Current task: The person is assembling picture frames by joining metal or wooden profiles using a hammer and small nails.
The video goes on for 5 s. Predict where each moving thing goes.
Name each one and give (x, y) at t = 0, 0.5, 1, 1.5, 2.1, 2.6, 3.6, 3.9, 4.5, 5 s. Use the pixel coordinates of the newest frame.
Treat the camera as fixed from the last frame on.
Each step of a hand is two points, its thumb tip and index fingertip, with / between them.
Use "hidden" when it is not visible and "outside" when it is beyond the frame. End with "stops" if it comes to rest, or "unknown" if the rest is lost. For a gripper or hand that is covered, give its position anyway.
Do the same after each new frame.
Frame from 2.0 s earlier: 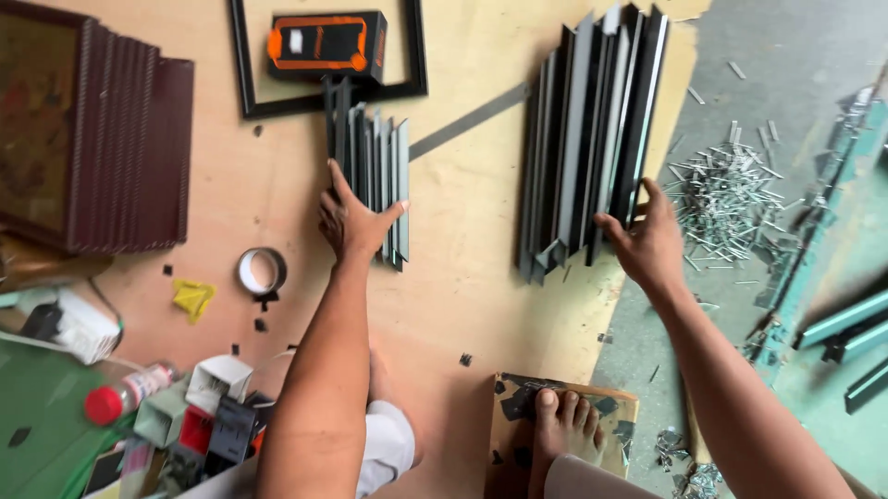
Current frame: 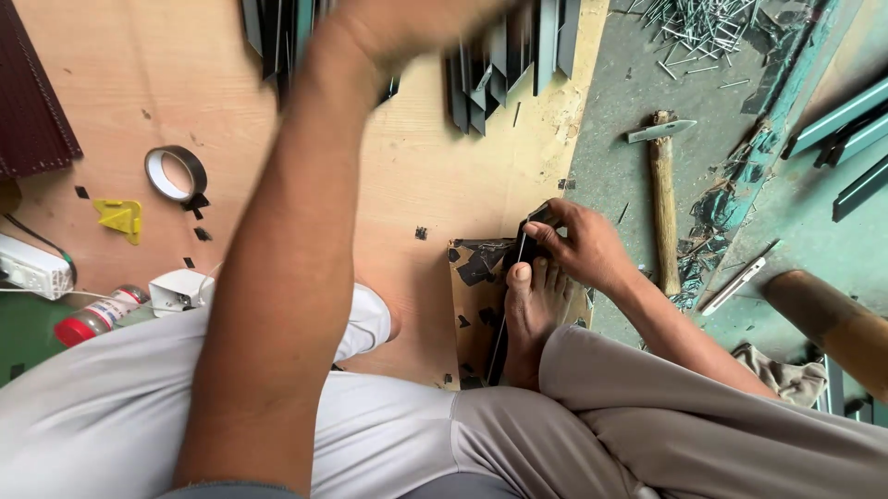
short black frame strip: hidden (473, 180) (461, 183) (463, 185) (464, 188) (465, 190) (461, 191) (460, 194) stops
small metal nail: (516, 114) (516, 114) (516, 114) (516, 114) (516, 114) (516, 114) (533, 122) (539, 137) (553, 170) (544, 194)
left hand: (586, 14)/(550, 22) (519, 199)/(525, 182) (540, 209)/(542, 187) (536, 215)/(540, 197) (564, 244)/(504, 211) (568, 221)/(511, 209) (563, 217)/(508, 213) stops
right hand: (526, 230)/(547, 230) (570, 186)/(554, 188) (564, 186)/(555, 191) (561, 191)/(552, 198) (560, 189)/(555, 204) (537, 132)/(549, 127) (538, 137)/(551, 118) (549, 139)/(556, 131) (565, 166)/(559, 171) (549, 189)/(554, 193)

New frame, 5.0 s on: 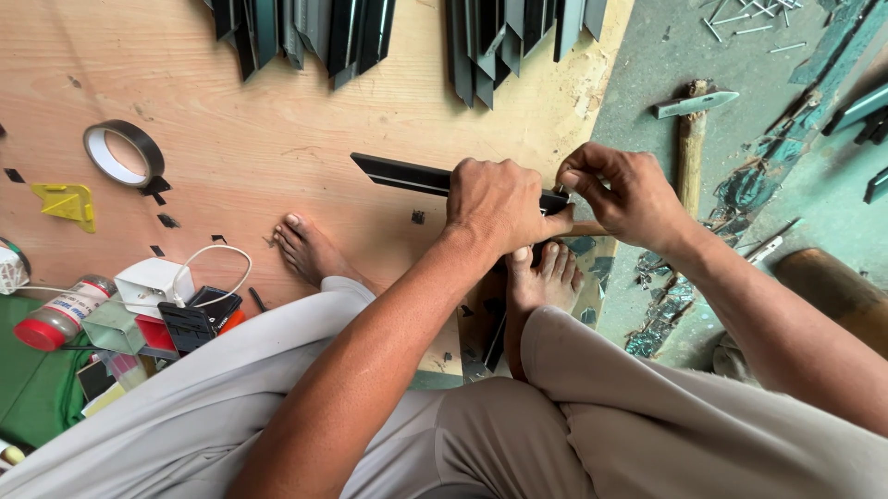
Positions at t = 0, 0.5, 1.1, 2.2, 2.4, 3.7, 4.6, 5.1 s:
wooden-handled hammer: (691, 155) (691, 155) (697, 160) (672, 196) (644, 187) (688, 170) (685, 200) (685, 200)
left hand: (580, 219)/(519, 208) (583, 228)/(521, 208) (578, 215)/(520, 213) (575, 226)/(534, 222) (573, 222)/(535, 218) (535, 215)/(541, 191) (534, 221)/(521, 206) (532, 234)/(516, 212)
right hand: (564, 180)/(569, 182) (576, 204)/(565, 126) (681, 205)/(723, 171) (782, 219)/(765, 188) (705, 220)/(697, 186) (654, 191)/(655, 184) (563, 184)/(562, 186) (566, 188)/(562, 182)

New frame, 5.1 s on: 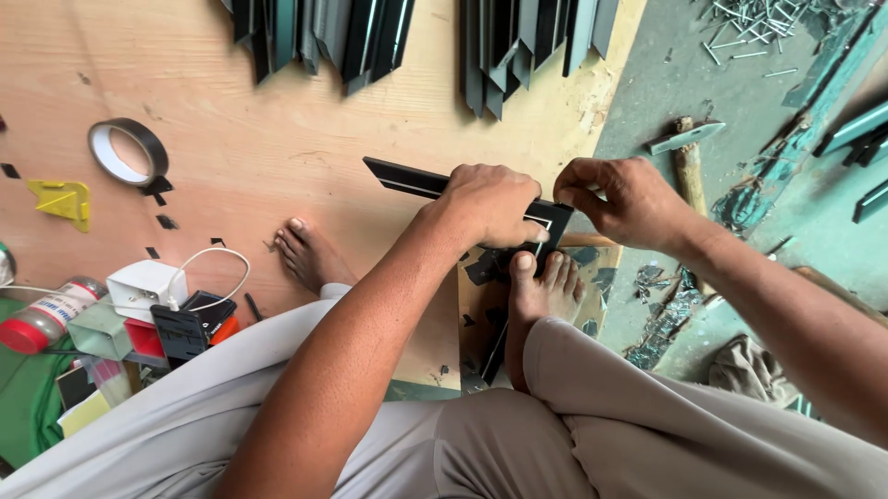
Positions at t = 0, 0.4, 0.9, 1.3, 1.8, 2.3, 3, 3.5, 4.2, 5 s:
wooden-handled hammer: (691, 183) (691, 183) (776, 149) (664, 153) (649, 163) (676, 156) (617, 197) (619, 251) stops
long black frame strip: (513, 294) (513, 302) (507, 307) (505, 320) (499, 336) (506, 329) (489, 320) hidden hidden hidden
short black frame strip: (462, 189) (466, 189) (459, 195) (459, 211) (449, 231) (462, 216) (439, 199) hidden hidden hidden
left hand: (534, 237)/(518, 215) (555, 258)/(517, 210) (584, 254)/(511, 226) (576, 239)/(516, 233) (570, 238)/(528, 229) (577, 230)/(521, 237) (553, 211)/(529, 220) unknown
right hand: (568, 193)/(564, 187) (672, 168)/(688, 136) (735, 191)/(722, 181) (681, 214)/(673, 170) (700, 197)/(692, 174) (704, 212)/(687, 183) (623, 228)/(633, 200) (773, 129)/(734, 146) (801, 120)/(803, 106) (563, 87)/(615, 42)

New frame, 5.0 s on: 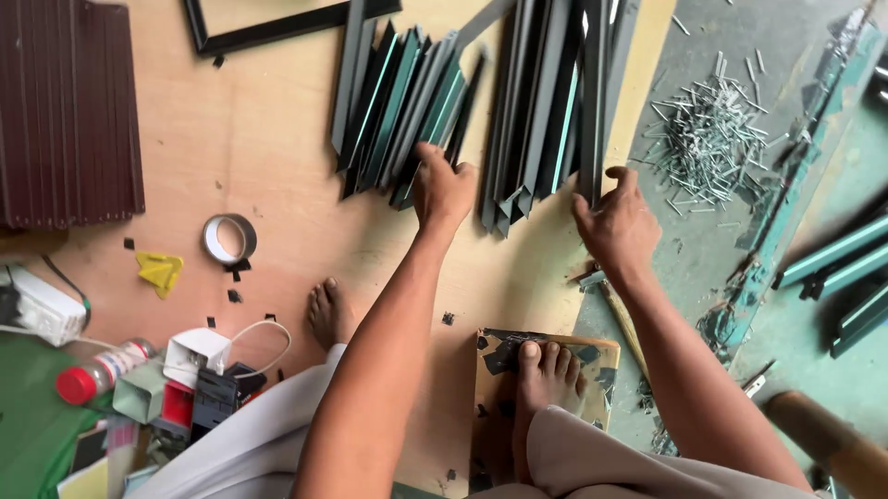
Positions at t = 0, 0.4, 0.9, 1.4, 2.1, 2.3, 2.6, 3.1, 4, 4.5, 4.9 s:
long black frame strip: (592, 90) (618, 90) (647, 230) (544, 357) (536, 357) (537, 362) (530, 355) stops
short black frame strip: (466, 111) (470, 65) (546, 148) (667, 140) (493, 263) stops
small metal nail: hidden hidden hidden hidden hidden hidden hidden hidden hidden (677, 190) (673, 209)
left hand: (465, 167)/(440, 152) (497, 151)/(494, 112) (568, 26)/(573, 38) (660, 157)/(619, 180) (562, 292)/(564, 279) (565, 292)/(563, 277) (570, 293)/(566, 281) (565, 296)/(563, 284) (586, 299)/(536, 287) stops
right hand: (575, 203)/(613, 176) (614, 194)/(620, 198) (646, 232)/(615, 209) (595, 272)/(574, 266) (558, 305)/(569, 311) (582, 292)/(575, 291) (592, 281)/(582, 279) (589, 282)/(582, 288) (593, 276)/(587, 284) (680, 199)/(692, 200) (676, 215)/(686, 200)

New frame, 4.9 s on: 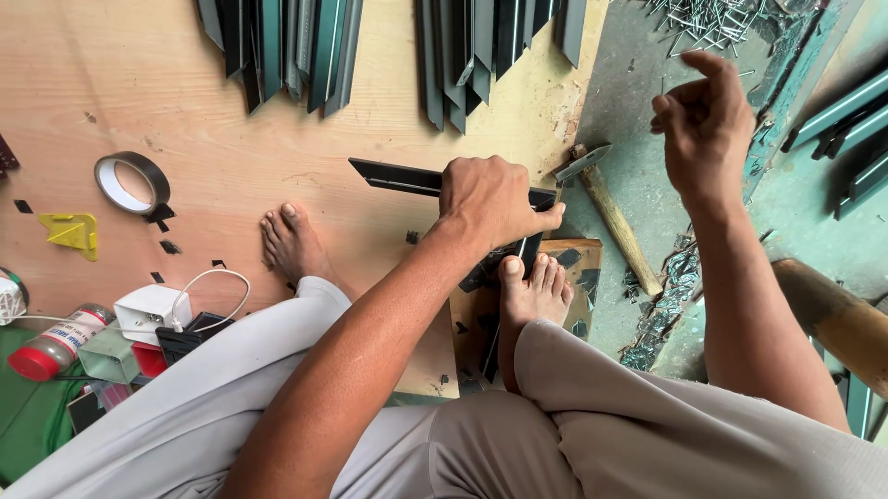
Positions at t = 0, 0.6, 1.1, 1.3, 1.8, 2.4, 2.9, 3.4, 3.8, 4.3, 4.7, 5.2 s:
small metal nail: (663, 87) (551, 180) (544, 188) (544, 193) hidden hidden hidden (556, 129) (543, 130) (561, 130) (578, 131) (548, 186)
right hand: (668, 94)/(680, 72) (563, 168)/(557, 170) (545, 178)/(548, 177) (546, 180)/(549, 176) (551, 200)/(539, 145) (546, 152)/(555, 141) (558, 145)/(567, 138) (572, 150)/(586, 147) (543, 133)/(557, 126) (546, 139)/(560, 123) (578, 135)/(580, 118) (554, 175)/(552, 178)

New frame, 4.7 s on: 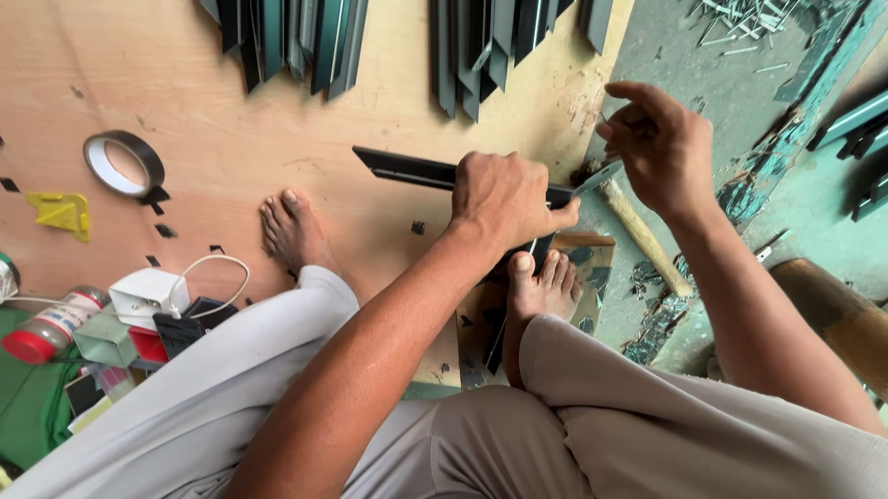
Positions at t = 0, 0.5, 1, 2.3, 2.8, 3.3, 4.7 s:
wooden-handled hammer: (637, 229) (637, 229) (637, 229) (735, 121) (733, 109) (730, 97) (586, 221)
long black frame strip: (512, 283) (512, 283) (512, 283) (512, 283) (512, 283) (512, 283) (749, 115)
short black frame strip: (461, 177) (458, 179) (457, 178) (455, 187) (456, 211) (456, 208) outside
small metal nail: (604, 119) (569, 178) (562, 186) hidden hidden hidden hidden
left hand: (578, 206)/(520, 203) (582, 213)/(522, 204) (582, 213)/(521, 204) (573, 205)/(520, 209) (569, 214)/(525, 221) (565, 216)/(528, 211) outside
right hand: (603, 124)/(606, 106) (577, 167)/(574, 170) (564, 180)/(565, 180) (729, 187)/(725, 161) unknown

